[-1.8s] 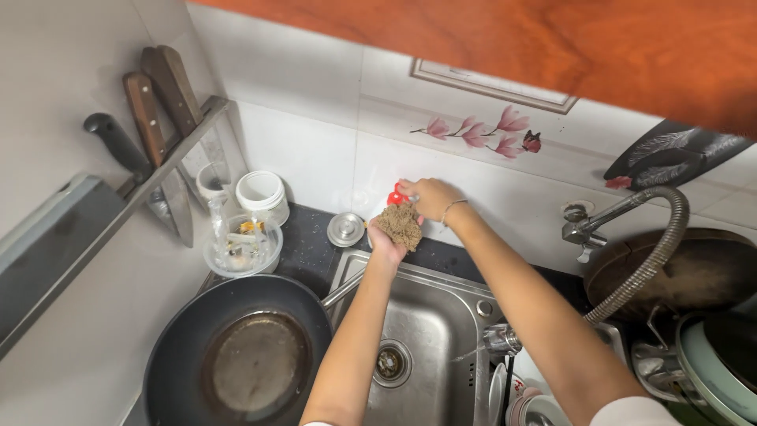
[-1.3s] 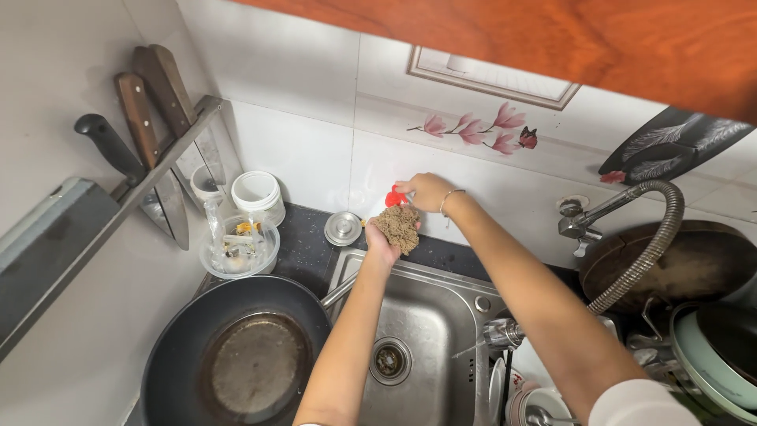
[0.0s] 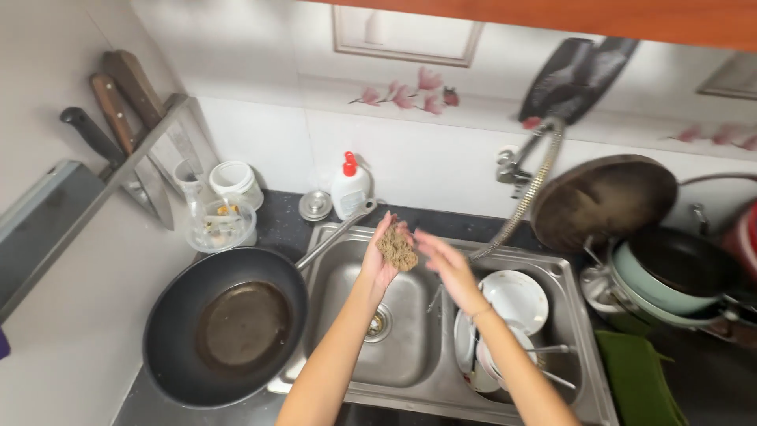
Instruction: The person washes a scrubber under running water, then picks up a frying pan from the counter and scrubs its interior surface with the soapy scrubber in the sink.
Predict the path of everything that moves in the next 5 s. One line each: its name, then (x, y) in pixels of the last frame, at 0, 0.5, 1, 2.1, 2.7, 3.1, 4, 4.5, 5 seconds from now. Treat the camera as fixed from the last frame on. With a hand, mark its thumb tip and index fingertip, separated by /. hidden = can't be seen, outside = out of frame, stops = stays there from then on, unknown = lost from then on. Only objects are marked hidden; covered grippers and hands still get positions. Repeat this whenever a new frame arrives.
beige mesh scrubber: (397, 247) (412, 322) (415, 332) (405, 314) (439, 313) (407, 304) (405, 307) (419, 315) (454, 340)
left hand: (386, 217)/(394, 223) (389, 278)/(397, 297) (406, 299)/(413, 299) (391, 291)/(401, 298) (438, 290)/(445, 292) (400, 281)/(406, 281) (392, 282)/(396, 290) (388, 278)/(405, 292) (438, 300)/(451, 302)
right hand: (431, 249)/(420, 235) (453, 313)/(421, 315) (420, 319)/(402, 317) (471, 302)/(452, 295) (486, 305)/(469, 298) (499, 271)/(487, 265) (521, 226)/(518, 212) (467, 314)/(448, 308) (466, 317)/(450, 318)

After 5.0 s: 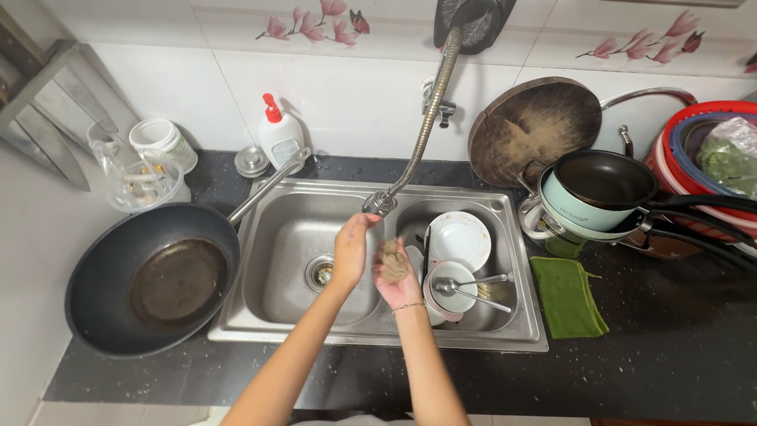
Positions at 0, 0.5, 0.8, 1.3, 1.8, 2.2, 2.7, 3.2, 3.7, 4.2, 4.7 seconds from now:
beige mesh scrubber: (393, 262) (436, 252) (475, 250) (447, 250) (473, 241) (474, 227) (453, 211) (460, 196) (492, 217) (480, 216) (460, 222)
left hand: (362, 218)/(378, 222) (382, 244)/(395, 244) (417, 235)/(440, 240) (453, 216)/(465, 230) (467, 179)/(472, 184) (444, 206)/(461, 225) (447, 210)/(456, 203) (452, 193)/(473, 192) (471, 207)/(483, 214) (457, 191)/(477, 202) (448, 201)/(468, 204)
right hand: (403, 241)/(388, 242) (462, 241)/(440, 232) (504, 226)/(479, 235) (504, 165)/(466, 191) (494, 194)/(469, 192) (514, 187)/(491, 207) (519, 181)/(482, 179) (462, 200)/(462, 176) (530, 194)/(506, 198) (530, 186)/(496, 202) (537, 175)/(526, 209)

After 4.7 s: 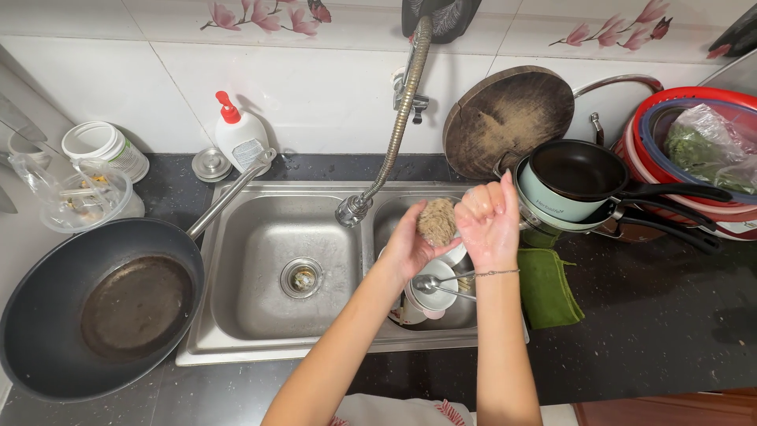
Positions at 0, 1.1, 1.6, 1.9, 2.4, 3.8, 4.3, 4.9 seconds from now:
beige mesh scrubber: (436, 222) (443, 208) (435, 223) (436, 220) (439, 200) (382, 187) (347, 201) (231, 245)
left hand: (423, 201)/(444, 203) (437, 187)/(437, 181) (417, 178)/(436, 209) (413, 178)/(425, 176) (418, 191)/(439, 192) (396, 193)/(366, 146) (306, 193)/(322, 192) (207, 216)/(225, 220)
right hand: (512, 173)/(502, 209) (429, 253)/(426, 262) (464, 184)/(417, 200) (443, 206)/(430, 196) (466, 189)/(454, 172) (403, 207)/(390, 180) (353, 208)/(355, 183) (264, 201)/(254, 195)

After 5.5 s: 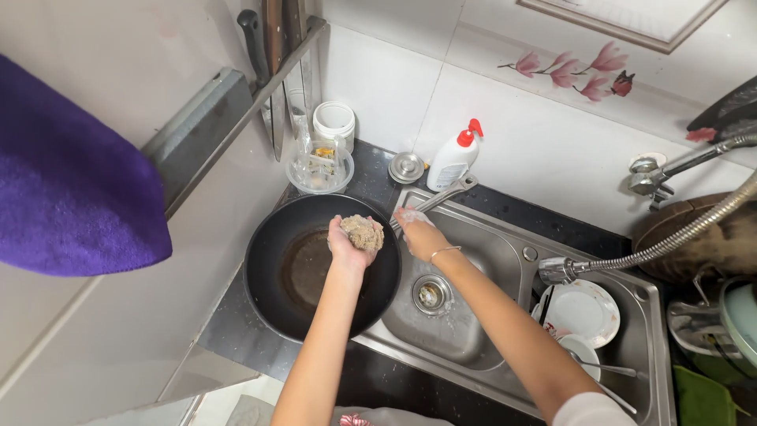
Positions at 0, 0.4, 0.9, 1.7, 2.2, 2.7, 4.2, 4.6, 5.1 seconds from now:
beige mesh scrubber: (362, 233) (355, 242) (350, 248) (362, 242) (415, 249) (483, 261) (502, 274) (481, 307) (520, 327)
large black frying pan with steel handle: (322, 267) (324, 265) (322, 257) (330, 258) (372, 270) (454, 279) (497, 294) (519, 301) (542, 318)
left hand: (338, 216)/(359, 215) (337, 229)/(353, 223) (332, 236)/(347, 228) (341, 231)/(355, 225) (398, 229)/(414, 229) (477, 233)/(491, 243) (508, 246)/(515, 257) (494, 289)/(496, 293) (544, 329)/(532, 321)
right hand: (408, 235)/(394, 210) (419, 242)/(410, 231) (414, 264)/(417, 256) (402, 284)/(406, 275) (459, 301)/(454, 283) (500, 339)/(507, 329) (524, 373)/(532, 379) (561, 382)/(570, 380) (597, 380)/(597, 371)

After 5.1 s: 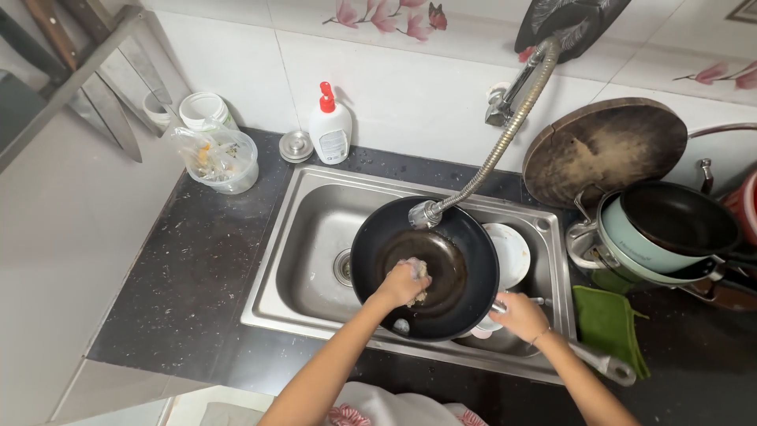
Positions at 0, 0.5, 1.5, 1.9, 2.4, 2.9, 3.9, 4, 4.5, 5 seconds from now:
beige mesh scrubber: (415, 282) (425, 294) (414, 296) (403, 274) (455, 267) (414, 315) (441, 314) (424, 317) (414, 268) (434, 274)
large black frying pan with steel handle: (425, 269) (427, 269) (424, 273) (429, 276) (430, 274) (433, 282) stops
left hand: (429, 279)/(422, 273) (374, 256)/(362, 224) (364, 263)/(363, 266) (367, 262)/(364, 265) (368, 265)/(366, 267) (369, 266)/(366, 257) stops
right hand: (489, 315)/(491, 306) (501, 305)/(498, 285) (410, 326)/(399, 313) (400, 302)/(385, 282) (438, 293)/(437, 264) (407, 323)/(406, 323) (440, 318)/(435, 314) (419, 326)/(413, 316) (417, 289)/(389, 259) (416, 282)/(416, 259)

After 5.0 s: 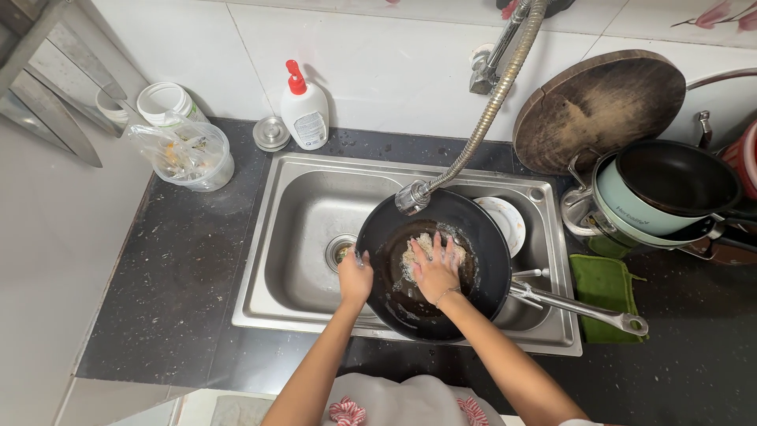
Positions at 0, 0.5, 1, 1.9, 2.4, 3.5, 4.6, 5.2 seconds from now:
beige mesh scrubber: (432, 254) (433, 262) (438, 253) (411, 278) (412, 274) (423, 262) (428, 259) (419, 261)
right hand: (414, 265)/(413, 241) (413, 271)/(415, 245) (445, 243)/(440, 232) (403, 274)/(414, 237) (403, 281)/(398, 273) (419, 276)/(405, 264) (405, 269)/(414, 263) (419, 273)/(411, 267)

